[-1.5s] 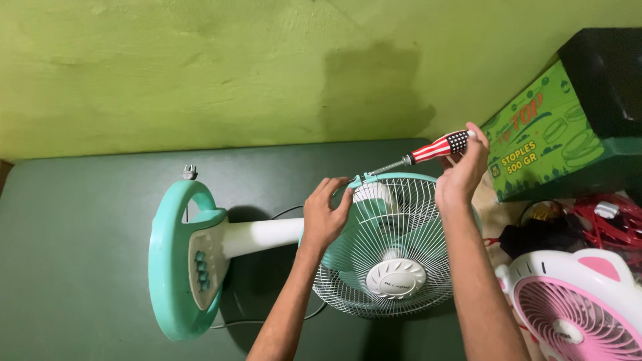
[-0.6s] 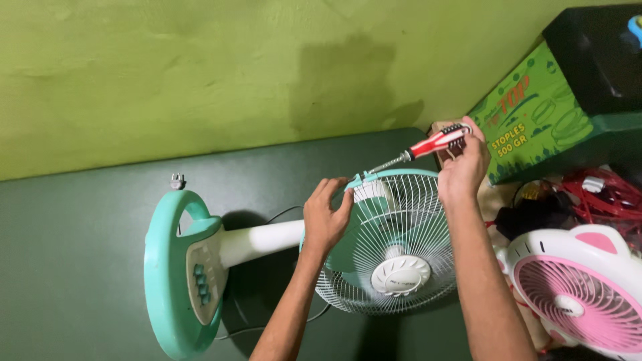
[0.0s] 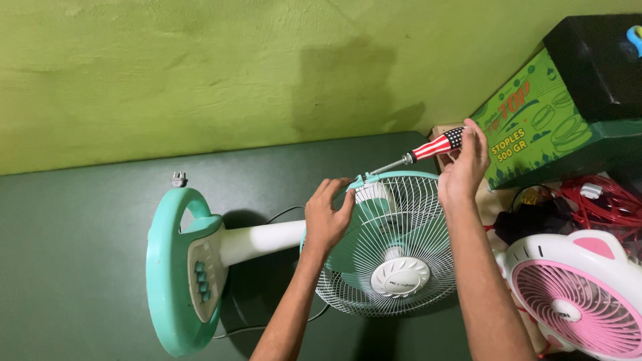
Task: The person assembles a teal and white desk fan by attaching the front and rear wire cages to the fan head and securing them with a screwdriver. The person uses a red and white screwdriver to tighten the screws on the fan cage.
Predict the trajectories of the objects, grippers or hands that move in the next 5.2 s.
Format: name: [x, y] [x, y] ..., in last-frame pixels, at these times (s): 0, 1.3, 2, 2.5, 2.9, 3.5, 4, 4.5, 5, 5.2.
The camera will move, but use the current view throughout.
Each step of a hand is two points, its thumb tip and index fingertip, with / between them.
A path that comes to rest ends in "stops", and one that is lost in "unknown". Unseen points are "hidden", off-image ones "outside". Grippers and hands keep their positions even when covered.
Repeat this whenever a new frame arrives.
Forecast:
teal and white desk fan: [300, 235] [300, 234] [304, 235] [309, 235] [316, 233] [309, 232] [301, 234] stops

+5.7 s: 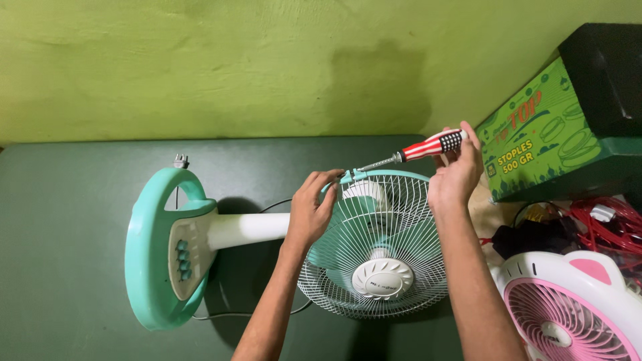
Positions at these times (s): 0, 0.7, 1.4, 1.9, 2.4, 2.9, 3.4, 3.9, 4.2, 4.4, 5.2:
left hand: [334, 186]/[341, 171] [334, 186]/[341, 170] [335, 186]/[342, 171] [333, 187]/[340, 173] [334, 186]/[340, 173] [334, 186]/[340, 172] [334, 186]/[341, 171] [334, 185]/[339, 171] [336, 182]/[336, 163] [359, 172]/[360, 152] [379, 166]/[376, 160]
right hand: [467, 137]/[464, 123] [465, 136]/[463, 123] [466, 135]/[464, 119] [469, 122]/[464, 110] [471, 130]/[463, 115] [468, 132]/[466, 114] [458, 130]/[462, 115] [466, 127]/[464, 117] [464, 126]/[462, 118] [469, 128]/[461, 118] [467, 137]/[461, 117]

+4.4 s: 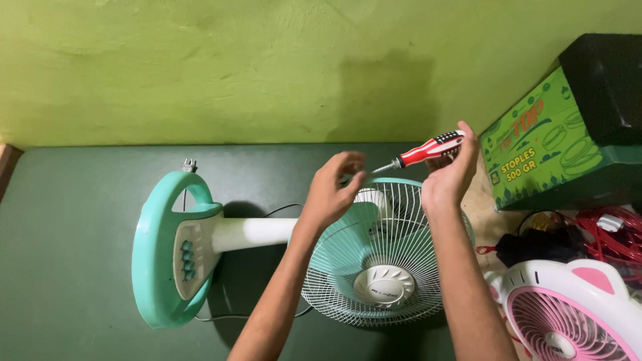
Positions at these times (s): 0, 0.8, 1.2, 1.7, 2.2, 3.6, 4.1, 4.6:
left hand: [360, 177]/[361, 159] [380, 172]/[377, 167] [381, 173]/[374, 170] [379, 173]/[376, 170] [378, 173]/[374, 170] [378, 174]/[373, 172] stops
right hand: [469, 137]/[462, 126] [467, 145]/[462, 126] [465, 141]/[465, 136] [463, 143]/[463, 133] [460, 142]/[462, 133] [457, 144]/[461, 130] [460, 151]/[457, 133] [462, 153]/[456, 134]

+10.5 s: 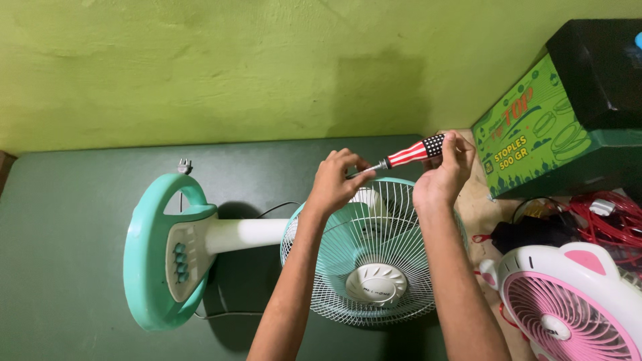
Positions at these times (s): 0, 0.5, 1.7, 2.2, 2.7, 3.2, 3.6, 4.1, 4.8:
red and white flag-patterned screwdriver: [401, 157] [401, 155] [402, 157] [399, 158] [403, 159] [407, 163] [458, 176] [413, 222] [177, 248]
left hand: [373, 174]/[365, 171] [322, 141]/[343, 141] [296, 142]/[314, 133] [298, 141]/[316, 133] [304, 140]/[320, 133] [308, 140]/[326, 135] [327, 140]/[341, 138] [393, 226]/[391, 223] [175, 261]/[183, 253]
right hand: [453, 136]/[454, 134] [456, 140]/[453, 122] [457, 146]/[458, 132] [453, 140]/[451, 126] [449, 136]/[451, 133] [452, 134]/[458, 143] [488, 147]/[488, 153] [457, 193]/[449, 188] [224, 242]/[229, 256]

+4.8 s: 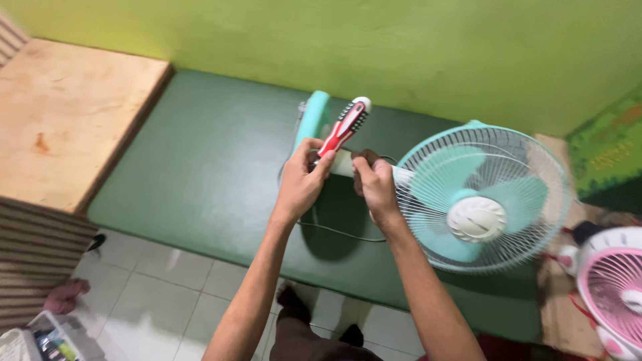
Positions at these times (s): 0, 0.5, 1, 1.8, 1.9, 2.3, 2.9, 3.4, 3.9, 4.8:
red and white flag-patterned screwdriver: [333, 142] [191, 149] [195, 184] [196, 181] [195, 182] [185, 181] stops
teal and white desk fan: [406, 179] [406, 179] [406, 179] [406, 179] [406, 179] [406, 179] [406, 179] [387, 185] [390, 175] [444, 110]
left hand: [329, 151]/[330, 151] [183, 153]/[185, 151] [189, 189]/[186, 180] [193, 190]/[185, 183] [194, 190]/[185, 182] [206, 164]/[196, 155] [318, 105]/[317, 89] [338, 166]/[338, 153] [306, 129]/[309, 105] [302, 145]/[302, 118]
right hand: [357, 155]/[356, 168] [207, 177]/[214, 169] [244, 221]/[253, 195] [232, 151]/[240, 163] [233, 146]/[241, 159] [246, 138]/[253, 156] [345, 147]/[340, 151] [378, 179]/[369, 181] [367, 174]/[373, 178] [395, 119]/[430, 117]

